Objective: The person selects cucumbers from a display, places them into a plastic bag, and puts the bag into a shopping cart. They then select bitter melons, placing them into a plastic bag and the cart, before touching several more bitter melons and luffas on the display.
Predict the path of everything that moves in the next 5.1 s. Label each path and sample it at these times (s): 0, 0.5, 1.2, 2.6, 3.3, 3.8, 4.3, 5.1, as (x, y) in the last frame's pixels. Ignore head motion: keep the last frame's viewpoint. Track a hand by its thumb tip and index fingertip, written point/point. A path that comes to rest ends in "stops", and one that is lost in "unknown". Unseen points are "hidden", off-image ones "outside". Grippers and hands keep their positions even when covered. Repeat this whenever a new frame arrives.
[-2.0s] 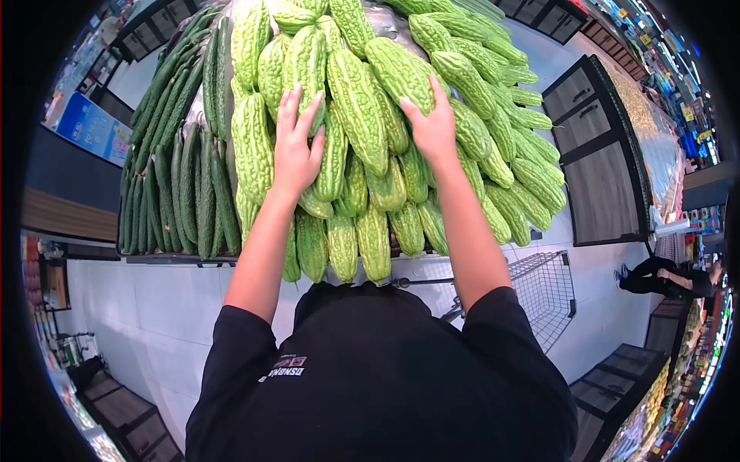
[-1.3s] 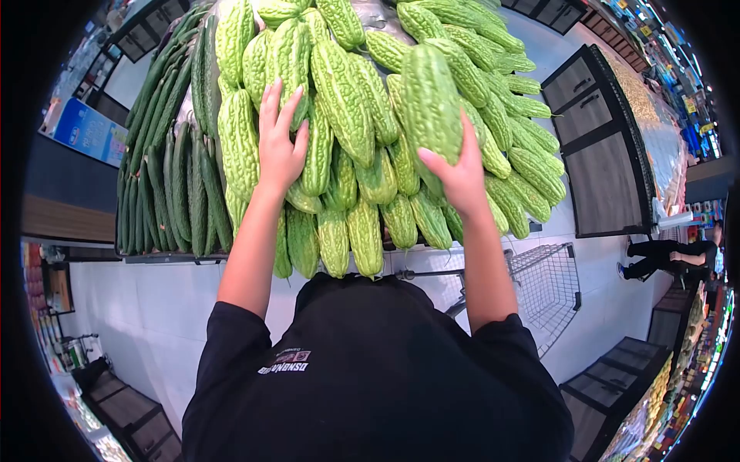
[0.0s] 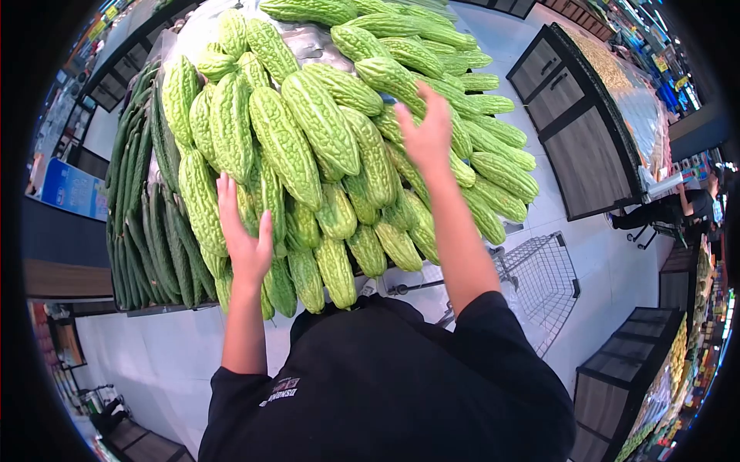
bitter melon: (393, 83) (415, 85) (371, 353) (523, 323) (517, 224) (466, 171) (475, 166) (461, 161)
wire shopping cart: (532, 289) (532, 289) (532, 289) (575, 320) (575, 232) stops
left hand: (265, 210)/(232, 178) (288, 256)/(261, 223) (368, 355)/(388, 328) (489, 311)/(500, 297) (489, 255)/(485, 225) (456, 239)/(450, 212) (461, 228)/(457, 205) (392, 203)/(362, 187)
right hand: (392, 110)/(420, 81) (421, 111)/(450, 92) (417, 346)/(442, 322) (522, 333)/(527, 332) (499, 241)/(500, 221) (450, 187)/(468, 167) (462, 187)/(472, 162) (474, 178)/(484, 154)

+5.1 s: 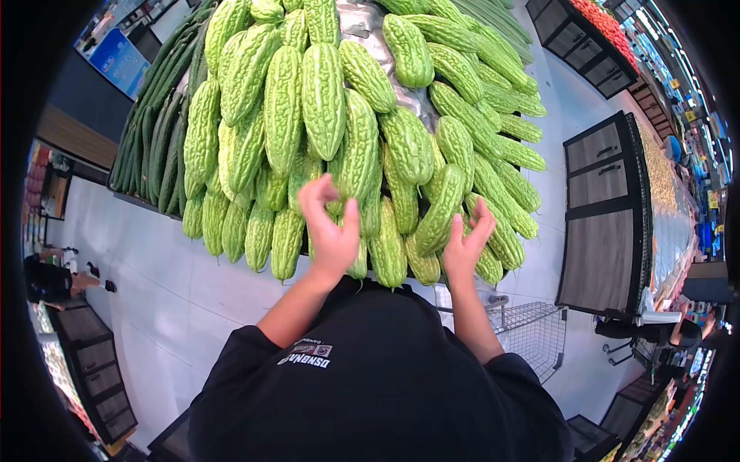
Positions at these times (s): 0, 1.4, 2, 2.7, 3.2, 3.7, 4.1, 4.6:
bitter melon: (407, 50) (433, 89) (428, 89) (415, 85) stops
bitter melon: (250, 72) (250, 72) (248, 68) (271, 52) (320, 62) (325, 67) (343, 65) (344, 63)
left hand: (349, 203)/(325, 174) (371, 181)/(367, 139) (257, 96)/(231, 76) (274, 80)/(238, 66) (311, 99)/(294, 70) (316, 96)/(311, 75) (343, 110)/(313, 72) (327, 122)/(310, 92)
right hand: (454, 217)/(477, 198) (422, 111)/(449, 70) (425, 105)/(455, 74) (299, 80)/(332, 49) (303, 80)/(351, 45) (315, 78)/(359, 46) (342, 58)/(388, 39) (329, 40)/(363, 33)

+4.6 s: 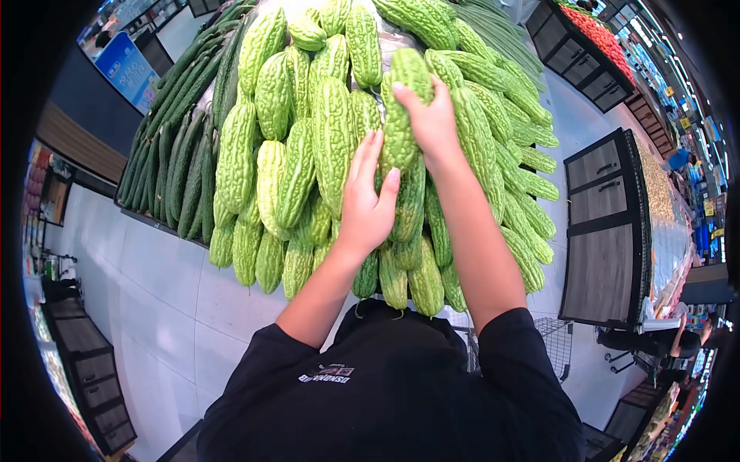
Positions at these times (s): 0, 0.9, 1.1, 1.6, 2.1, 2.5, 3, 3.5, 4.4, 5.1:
bitter melon: (477, 247) (477, 247) (477, 247) (477, 247) (477, 247) (477, 247) (477, 247) (477, 247) (520, 234) (512, 177)
bitter melon: (474, 139) (474, 139) (474, 139) (455, 125) (464, 137) stops
bitter melon: (405, 106) (369, 132) (378, 125) stops
wire shopping cart: (552, 345) (552, 345) (552, 345) (552, 345) (552, 345) (552, 345) (537, 424) (537, 409) (558, 366) (576, 329)
left hand: (396, 169)/(374, 134) (342, 155)/(333, 126) (345, 153)/(338, 123) unknown
right hand: (397, 83)/(420, 75) (357, 118)/(384, 86) (382, 117)/(408, 86) (448, 140)/(471, 103) (509, 289)/(509, 305) (504, 444)/(521, 446) (479, 457)/(481, 457) (504, 447)/(515, 445) (494, 386)/(493, 383) (560, 386)/(565, 388)

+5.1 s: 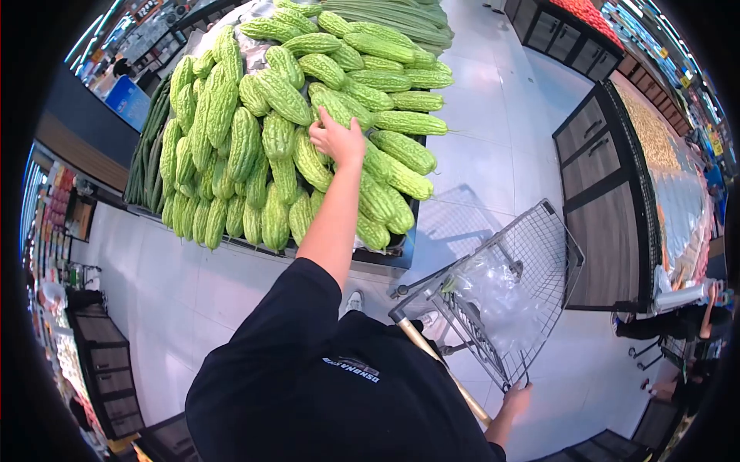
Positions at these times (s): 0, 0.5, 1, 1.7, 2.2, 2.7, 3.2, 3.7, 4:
bitter melon: (332, 111) (336, 114) (339, 120) (339, 120) (339, 120) (339, 120) (338, 109) (355, 74) (374, 68)
wire shopping cart: (503, 291) (530, 262) (525, 219) (512, 156) (525, 119) (525, 99) (495, 78) (483, 64) (470, 47)
left hand: (353, 121)/(317, 109) (359, 129)/(323, 116) (485, 229)/(485, 209) (488, 207)/(483, 209) (507, 167)/(497, 156) (480, 117)/(470, 102) (356, 121)/(325, 111) (377, 81)/(346, 86) (389, 77)/(366, 79)
right hand: (521, 381)/(530, 384) (557, 337)/(565, 337) (575, 290)/(578, 282) (578, 214)/(577, 211) (559, 161)/(560, 154) (529, 143)/(533, 139) (529, 121)/(529, 118) (516, 109)/(512, 107) (480, 72)/(470, 68)

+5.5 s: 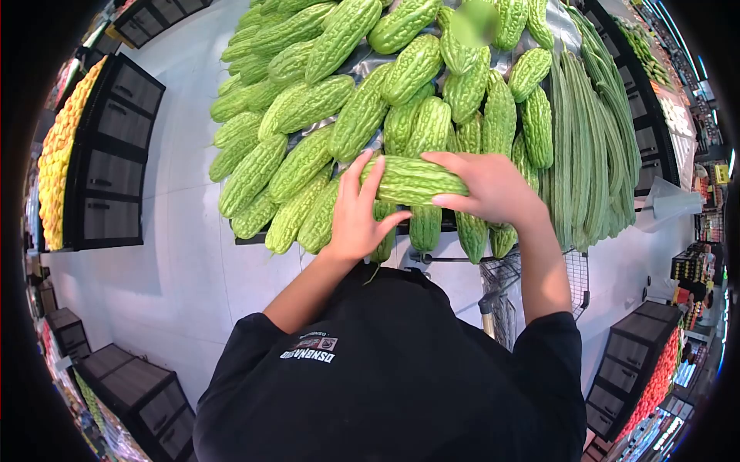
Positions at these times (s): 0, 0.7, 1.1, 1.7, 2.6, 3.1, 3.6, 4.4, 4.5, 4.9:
bitter melon: (414, 180) (382, 148) (381, 175) (370, 164) (390, 151) (381, 151) stops
wire shopping cart: (526, 289) (526, 289) (526, 289) (526, 289) (526, 289) (540, 297) (547, 321) (557, 331) (560, 328) (573, 318)
left hand: (403, 213)/(381, 157) (376, 197)/(351, 166) (334, 160)/(366, 129) (353, 133)/(377, 111) (388, 153)/(389, 117) (400, 253)/(409, 247) (503, 330)/(513, 315) (518, 317)/(516, 308) (521, 315)/(520, 306) (540, 304)/(538, 296)
right hand: (434, 198)/(432, 152) (383, 136)/(403, 100) (393, 226)/(415, 182) (354, 211)/(388, 186) (366, 195)/(401, 168) (545, 327)/(535, 333) (513, 393)/(522, 396) (519, 388)/(527, 392) (521, 386)/(530, 390) (531, 378)/(540, 384)

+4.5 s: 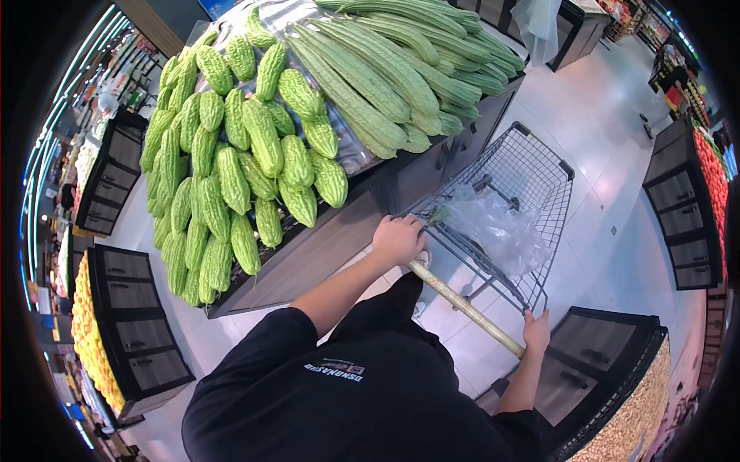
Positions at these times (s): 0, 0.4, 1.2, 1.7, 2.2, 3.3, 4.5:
wire shopping cart: (497, 219) (516, 185) (523, 157) (537, 140) (569, 129) (560, 125) (537, 147)
left hand: (421, 238)/(417, 230) (441, 214)/(436, 208) (472, 179)/(465, 178) (487, 166)/(480, 164) (505, 154)/(495, 155) (503, 153)/(494, 155) (366, 74)/(339, 58)
right hand: (529, 311)/(549, 309) (536, 295)/(559, 295) (554, 273)/(575, 272) (564, 250)/(583, 253) (579, 231)/(595, 228) (578, 233)/(582, 235) (575, 222)/(575, 226)

